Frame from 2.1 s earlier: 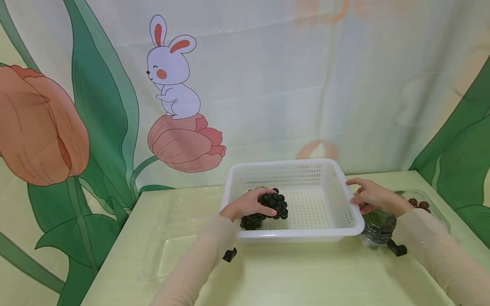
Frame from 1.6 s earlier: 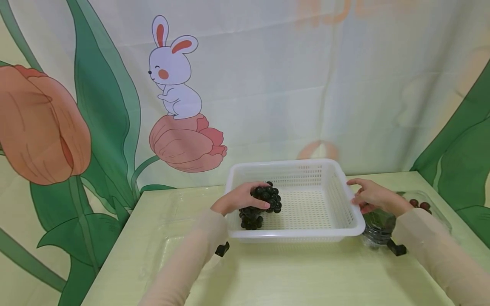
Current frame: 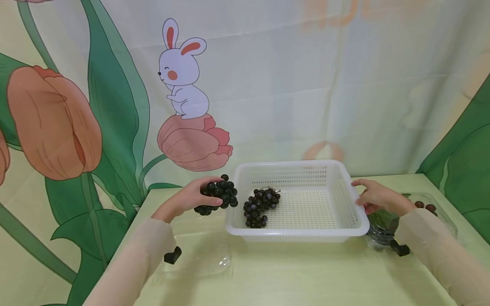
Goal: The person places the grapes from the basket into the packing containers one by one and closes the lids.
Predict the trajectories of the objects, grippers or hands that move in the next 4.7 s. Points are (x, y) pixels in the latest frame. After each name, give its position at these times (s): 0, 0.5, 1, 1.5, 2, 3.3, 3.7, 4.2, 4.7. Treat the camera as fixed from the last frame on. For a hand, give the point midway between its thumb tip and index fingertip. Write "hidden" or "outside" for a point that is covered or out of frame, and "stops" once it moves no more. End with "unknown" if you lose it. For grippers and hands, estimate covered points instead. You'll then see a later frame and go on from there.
green-black grape bunch: (217, 195) (205, 206) (200, 218) (206, 228) (212, 233) (214, 242) (216, 243) (217, 241) (221, 233)
left hand: (221, 185) (210, 196) (205, 208) (210, 218) (215, 222) (216, 227) (217, 230) (216, 224) (219, 209)

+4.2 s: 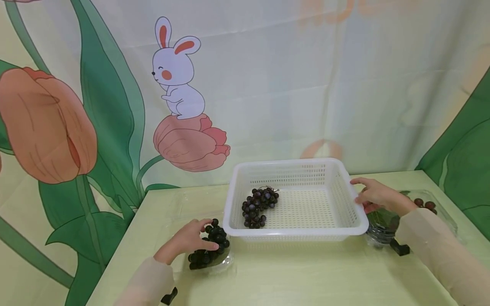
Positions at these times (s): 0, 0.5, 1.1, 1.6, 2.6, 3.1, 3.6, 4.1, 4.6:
left hand: (214, 224) (217, 210) (235, 192) (247, 185) (251, 188) (253, 191) (256, 194) (258, 197) (259, 199)

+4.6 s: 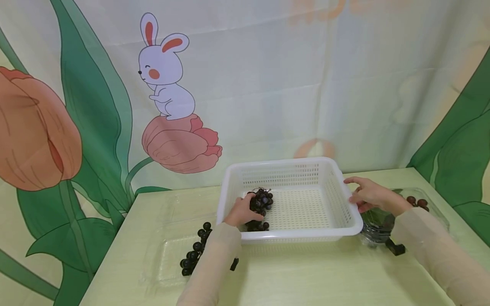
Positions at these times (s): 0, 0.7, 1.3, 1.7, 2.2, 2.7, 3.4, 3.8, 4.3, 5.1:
dark purple grape bunch: (258, 208) (258, 209) (259, 210) (259, 209) (258, 210) (258, 209) (260, 206) (262, 203) (264, 201) (256, 189)
left hand: (253, 200) (253, 203) (253, 204) (254, 203) (253, 202) (253, 200) (255, 197) (257, 195) (258, 192) (251, 182)

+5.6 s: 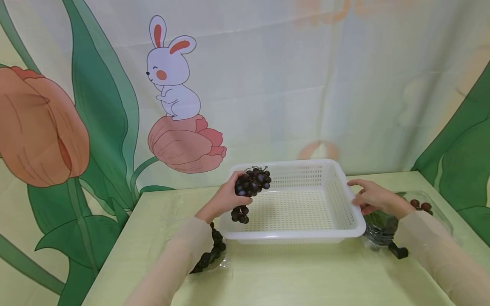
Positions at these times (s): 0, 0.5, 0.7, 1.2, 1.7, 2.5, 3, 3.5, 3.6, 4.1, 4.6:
dark purple grape bunch: (248, 190) (234, 194) (225, 197) (209, 203) (189, 212) (173, 232) (174, 238) (175, 240) stops
left hand: (245, 182) (232, 186) (224, 187) (209, 193) (193, 199) (179, 216) (180, 221) (180, 224) (180, 226) stops

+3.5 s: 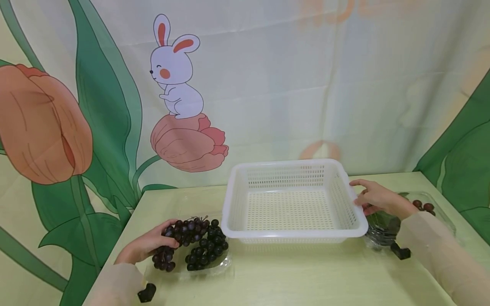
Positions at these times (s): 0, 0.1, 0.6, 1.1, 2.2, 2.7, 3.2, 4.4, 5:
left hand: (182, 223) (182, 224) (183, 226) (183, 227) (175, 215) (166, 218) (164, 222) (159, 223) (162, 211)

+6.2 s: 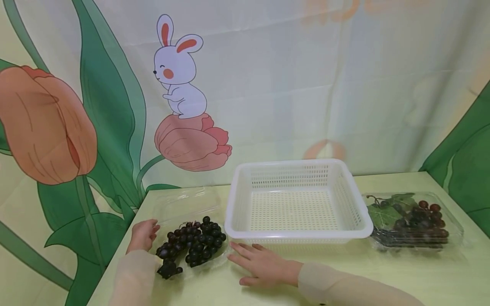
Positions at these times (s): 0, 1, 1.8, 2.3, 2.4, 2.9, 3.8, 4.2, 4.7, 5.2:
left hand: (160, 213) (155, 214) (152, 215) (148, 210) (149, 208) (151, 203) (154, 223) (152, 227) (154, 236) (156, 240)

